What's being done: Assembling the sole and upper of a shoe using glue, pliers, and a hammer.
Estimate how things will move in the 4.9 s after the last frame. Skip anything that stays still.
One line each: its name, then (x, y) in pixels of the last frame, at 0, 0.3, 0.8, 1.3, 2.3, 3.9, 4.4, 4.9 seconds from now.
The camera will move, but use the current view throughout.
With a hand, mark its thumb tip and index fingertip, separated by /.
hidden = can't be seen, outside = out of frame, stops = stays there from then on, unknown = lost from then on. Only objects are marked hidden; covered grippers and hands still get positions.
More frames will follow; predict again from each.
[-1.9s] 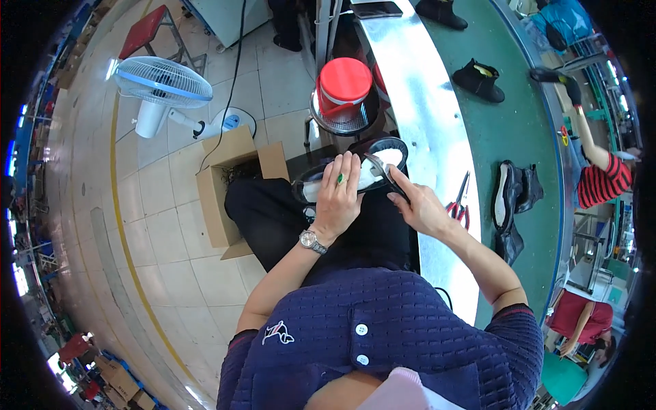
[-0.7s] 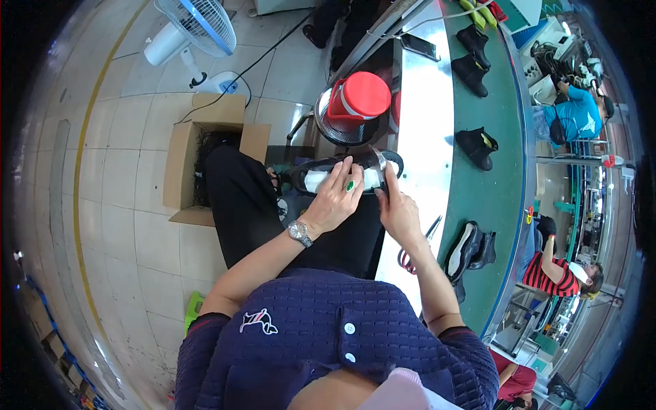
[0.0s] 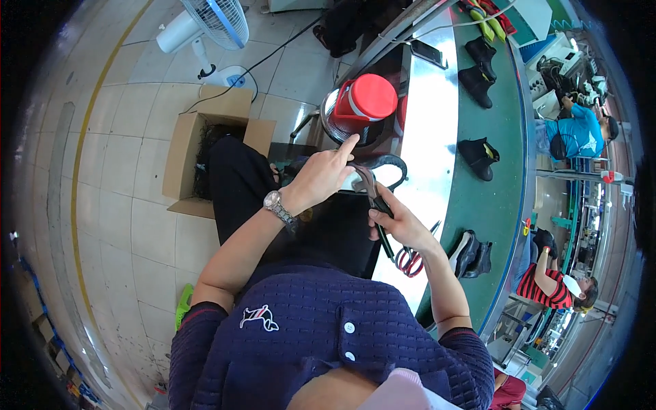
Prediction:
black ankle boot with white insole: (351, 176) (350, 177) (353, 171) (346, 170) (309, 201) stops
green-handled lasting pliers: (375, 203) (378, 204) (375, 168) (364, 166) (364, 217) (322, 165) (326, 176) (319, 196)
left hand: (350, 175)/(354, 142) (337, 189)/(350, 161) (339, 187)/(347, 167) (328, 182)/(332, 148) (312, 219)/(284, 177) (308, 192)/(302, 167) (311, 194)/(300, 165) (309, 211)/(298, 166)
right hand: (372, 213)/(373, 184) (378, 217)/(379, 184) (371, 192)/(377, 155) (363, 187)/(370, 148) (362, 224)/(364, 196) (334, 178)/(310, 141) (331, 192)/(310, 155) (333, 212)/(305, 178)

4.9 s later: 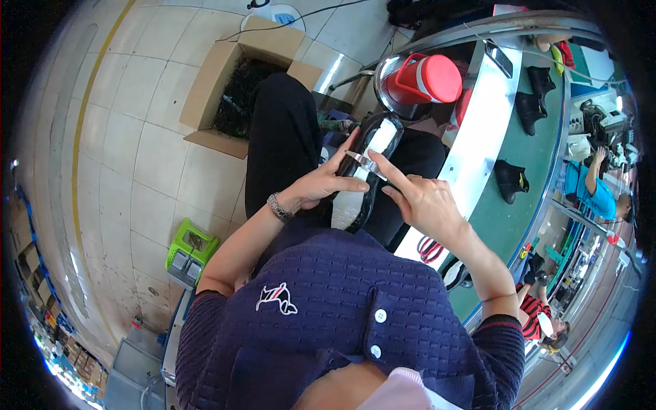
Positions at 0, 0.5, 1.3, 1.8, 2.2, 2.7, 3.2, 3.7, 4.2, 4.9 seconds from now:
black ankle boot with white insole: (365, 174) (363, 171) (361, 171) (358, 172) (359, 169) (359, 165) (357, 169) (366, 173) (362, 185) (367, 154)
green-handled lasting pliers: (381, 174) (384, 211) (360, 193) (366, 181) (354, 200) (350, 202) (387, 151) (380, 223) (369, 234) hidden
left hand: (367, 187)/(357, 132) (332, 174)/(346, 158) (348, 198)/(344, 146) (330, 186)/(335, 159) (342, 216)/(335, 159) (345, 225)/(337, 167) (376, 181)/(362, 139) (354, 225)/(363, 142) (383, 179)/(370, 164) (377, 166)/(371, 153)
right hand: (389, 194)/(374, 153) (399, 222)/(361, 200) (373, 205)/(348, 169) (373, 200)/(359, 159) (368, 211)/(337, 179) (373, 206)/(342, 182) (399, 173)/(402, 132) (383, 229)/(384, 220) (375, 222)/(372, 244) (412, 189)/(417, 179)

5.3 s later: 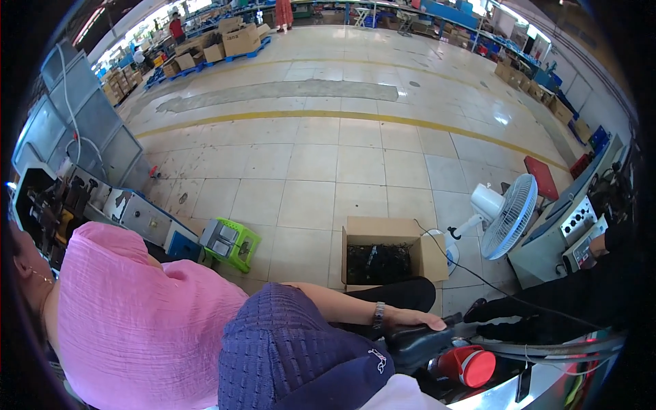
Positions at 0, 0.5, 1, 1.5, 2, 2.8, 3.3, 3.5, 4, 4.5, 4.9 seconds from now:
black ankle boot with white insole: (422, 343) (456, 372) (446, 392) outside outside hidden hidden hidden hidden outside outside
black ankle boot with grey insole: hidden hidden hidden hidden hidden hidden hidden hidden outside (450, 290) (437, 291)
left hand: (440, 328)/(440, 340) (426, 388)/(471, 367) (399, 386)/(449, 401) (403, 406)/outside (394, 401)/outside (383, 360)/(403, 358) (391, 364)/(399, 361) (392, 377)/(411, 377) outside (418, 317)/(451, 271) (404, 312)/(442, 267)
right hand: outside (447, 397)/(446, 386) (459, 409)/(470, 396) outside unknown

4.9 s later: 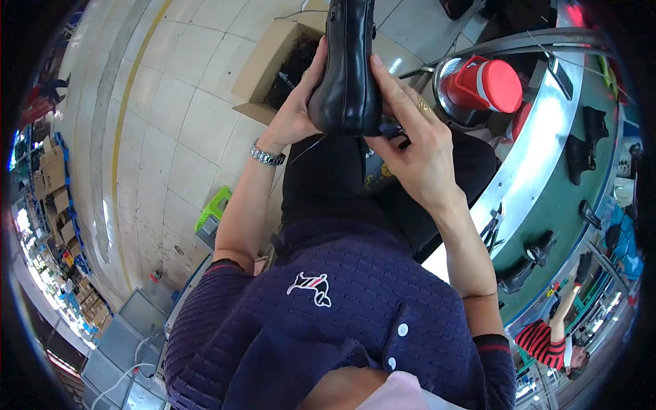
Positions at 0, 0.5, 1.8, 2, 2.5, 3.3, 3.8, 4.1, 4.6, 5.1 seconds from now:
black ankle boot with grey insole: (346, 72) (379, 73) (396, 130) (390, 172) (379, 163) (438, 155) (436, 165) (380, 154) (371, 163) (377, 166)
left hand: (347, 130)/(319, 38) (372, 144)/(352, 42) (399, 132)/(393, 44) (388, 176)/(397, 101) (400, 165)/(390, 128) (445, 184)/(424, 137) (443, 211)/(434, 165) (405, 154)/(399, 120) (379, 151)/(388, 115) (383, 171)/(387, 103)
right hand: (372, 127)/(375, 59) (403, 114)/(420, 66) (434, 171)/(435, 125) (404, 203)/(416, 137) (380, 205)/(397, 129) (435, 191)/(428, 187) (433, 218)/(431, 202) (391, 202)/(398, 160) (396, 195)/(399, 155) (387, 189)/(409, 135)

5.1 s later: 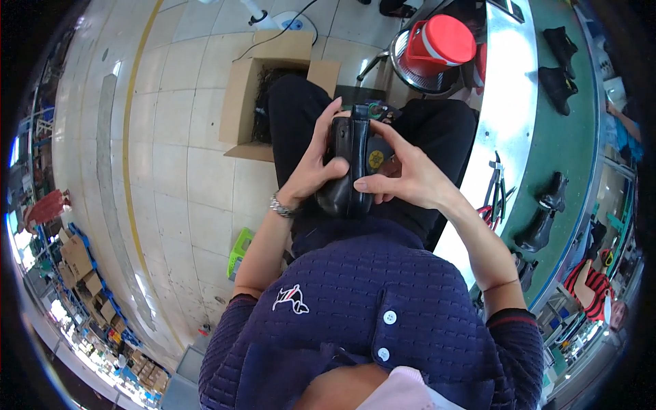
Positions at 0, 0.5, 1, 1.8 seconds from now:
green-handled lasting pliers: (496, 184) (496, 184) (481, 173) (441, 146)
black ankle boot with grey insole: (348, 166) (348, 152) (383, 142) (384, 145)
left hand: (351, 168)/(341, 106) (349, 187)/(346, 133) (401, 130)/(386, 103) (364, 106)/(365, 86)
right hand: (362, 183)/(371, 127) (464, 152)/(478, 141) (486, 178)/(491, 177) (443, 166)/(437, 128)

